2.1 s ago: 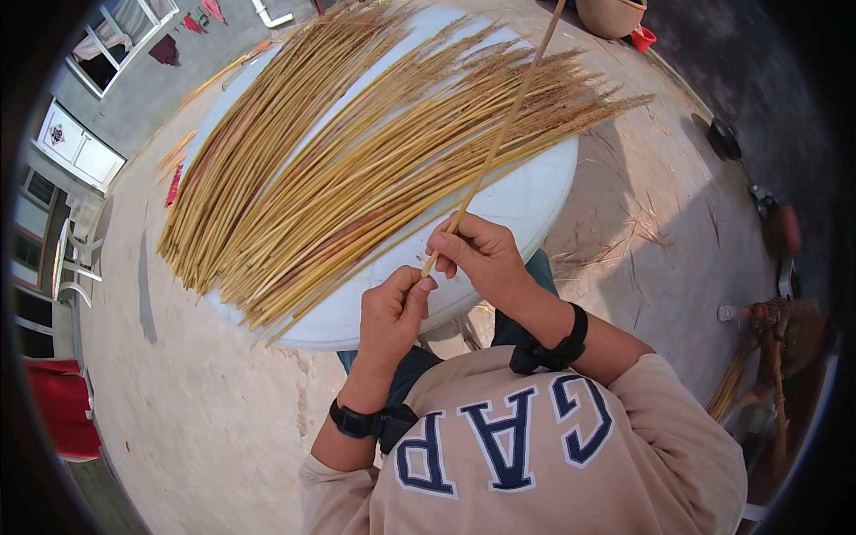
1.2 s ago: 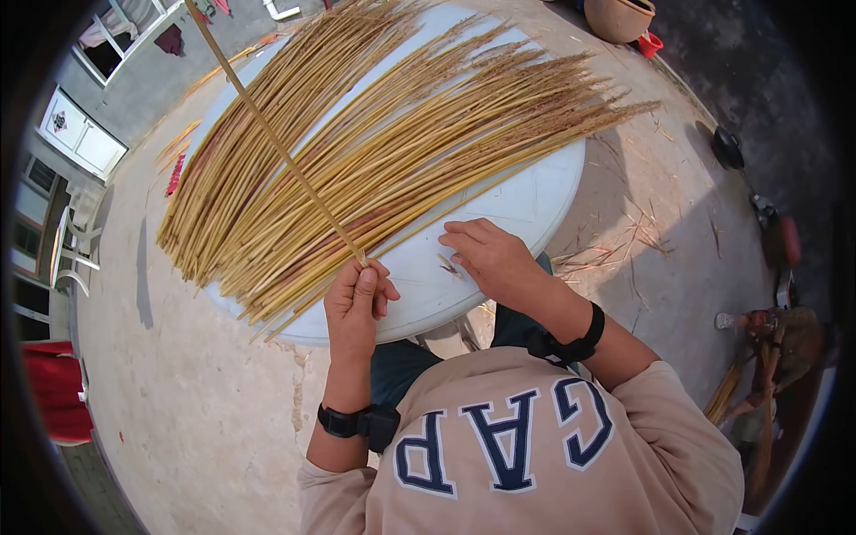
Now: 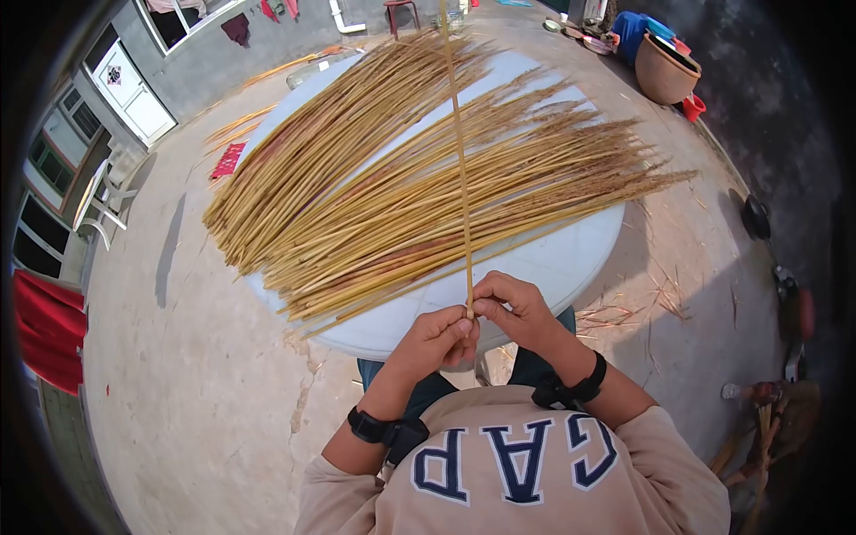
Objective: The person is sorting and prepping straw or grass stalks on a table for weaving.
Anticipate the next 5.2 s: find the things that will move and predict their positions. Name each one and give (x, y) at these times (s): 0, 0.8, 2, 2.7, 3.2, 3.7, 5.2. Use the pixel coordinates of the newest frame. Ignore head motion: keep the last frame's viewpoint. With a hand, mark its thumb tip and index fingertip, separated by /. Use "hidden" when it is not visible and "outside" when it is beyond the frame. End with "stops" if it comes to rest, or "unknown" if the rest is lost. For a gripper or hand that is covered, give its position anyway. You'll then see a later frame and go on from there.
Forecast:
dry yellow straw stalk: (461, 160) (485, 211) hidden hidden hidden hidden hidden
wide bunch of dry straw stalks: (461, 203) (461, 203) (461, 203) (482, 191) (472, 196) (480, 190) (468, 198)
left hand: (470, 318)/(473, 337) (347, 283)/(336, 290) (315, 229)/(297, 203) (328, 227)/(329, 214) (329, 256)/(330, 235) (387, 243)/(368, 205) (369, 242)/(347, 210)
right hand: (478, 307)/(475, 302) (632, 225)/(642, 209) (530, 234)/(529, 226) stops

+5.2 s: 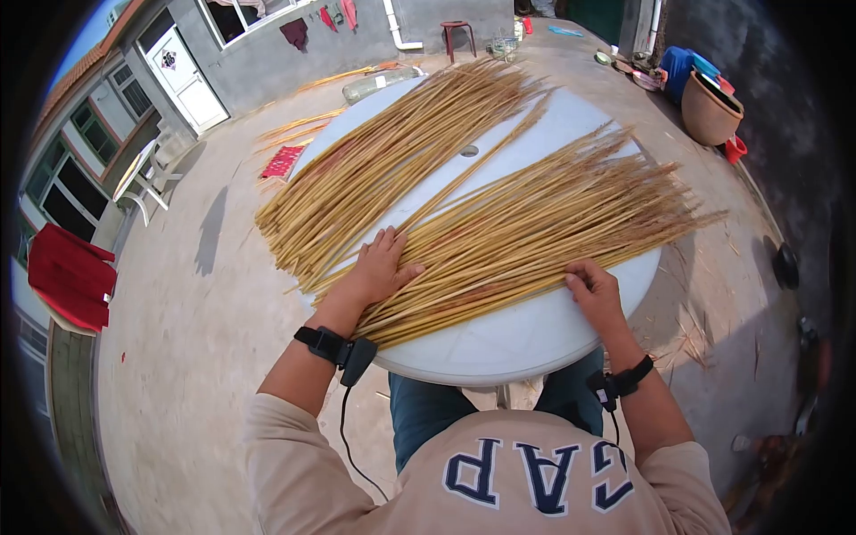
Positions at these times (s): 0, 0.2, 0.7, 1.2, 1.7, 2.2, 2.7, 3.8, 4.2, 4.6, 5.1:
dry straw stalk with a brown seed head: hidden hidden hidden hidden hidden hidden hidden (381, 140) (552, 164) (505, 165) (425, 203)
left hand: (419, 267)/(400, 233) (419, 273)/(402, 235) (394, 267)/(383, 237) (381, 255)/(378, 224) (375, 260)/(389, 239) (295, 244)/(294, 233) (307, 250)/(303, 250) (332, 258)/(339, 264) (472, 305)/(478, 307) (498, 319)/(498, 315) (475, 310)/(476, 309)
right hand: (569, 277)/(569, 272) (569, 277)/(569, 273) (569, 277)/(568, 272) (568, 277)/(568, 273) (568, 277)/(569, 273) (570, 277)/(569, 273) (569, 277)/(568, 273) (572, 275)/(572, 270) (557, 292)/(555, 287) (511, 310)/(509, 311) (487, 339)/(487, 342)

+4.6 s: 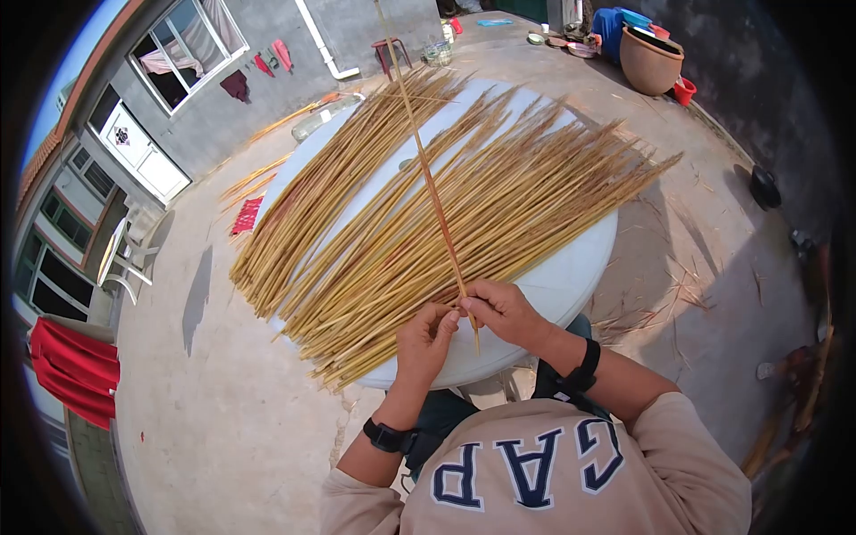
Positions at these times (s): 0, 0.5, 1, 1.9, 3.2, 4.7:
dry straw stalk with a brown seed head: (427, 171) (361, 226) (365, 225) (388, 202) (380, 222) (362, 235)
left hand: (458, 317)/(458, 314) (432, 314)/(434, 313) (433, 317)/(435, 320) (440, 314)/(437, 305) (445, 315)/(443, 318) (426, 296)/(427, 300)
right hand: (465, 305)/(464, 307) (450, 339)/(453, 342) (452, 339)/(457, 342) (462, 327)/(456, 334) (460, 333)/(466, 337) (461, 335)/(464, 341)

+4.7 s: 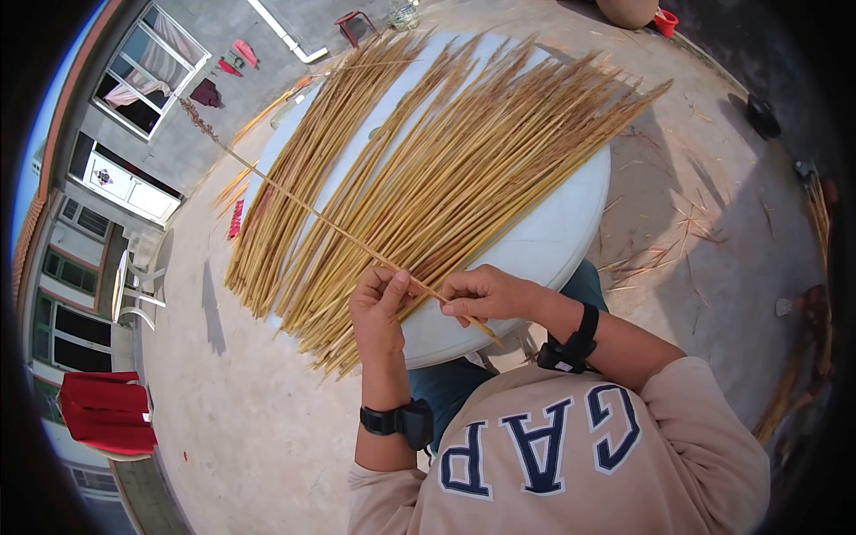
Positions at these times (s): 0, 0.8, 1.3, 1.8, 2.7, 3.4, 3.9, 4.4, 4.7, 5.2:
dry straw stalk with a brown seed head: (324, 219) (368, 194) (369, 189) (418, 178) (319, 239) (308, 262) (321, 224) (332, 209) (312, 210) (305, 305)
thin reddish leaf sheath: hidden (383, 277) (411, 285) (479, 371) hidden hidden (390, 278) (446, 329) (434, 285) (504, 217)
left hand: (402, 271)/(404, 274) (413, 285)/(420, 285) (430, 316)/(433, 312) (449, 361)/(449, 364) (388, 276)/(393, 271) (352, 279)/(361, 272) (372, 287)/(381, 284) (416, 363)/(428, 361) (393, 304)/(403, 291) (352, 301)/(367, 300)
right hand: (446, 307)/(451, 312) (448, 290)/(445, 297) (450, 289)/(448, 298) (458, 267)/(455, 280) (448, 307)/(449, 317) (449, 313)/(455, 318) (446, 303)/(451, 309) (449, 294)/(448, 298) (445, 304)/(446, 308) (481, 251)/(479, 266)

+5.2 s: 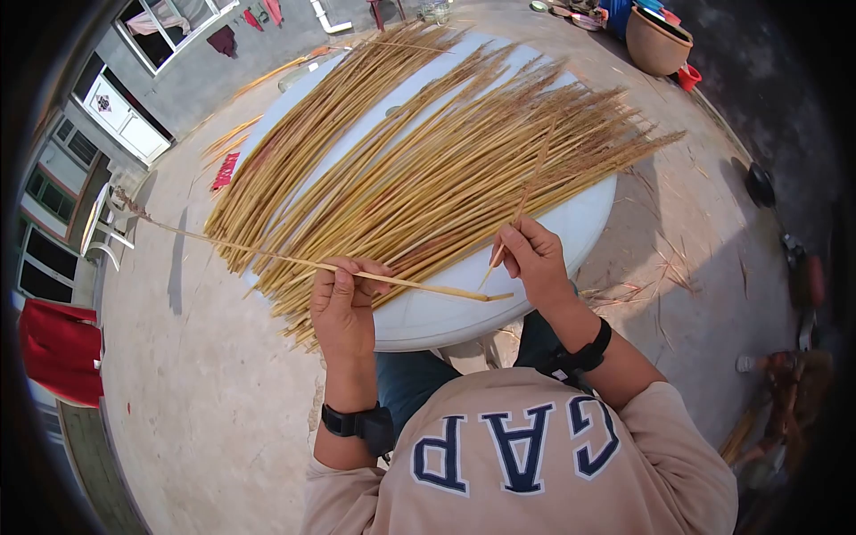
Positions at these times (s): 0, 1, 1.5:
dry straw stalk with a brown seed head: (301, 262) (333, 231) (351, 215)
left hand: (353, 267)/(368, 269) (377, 262)/(388, 269) (398, 264)/(405, 275)
right hand: (490, 242)/(484, 257) (438, 309)/(440, 317) (450, 315)/(446, 326)

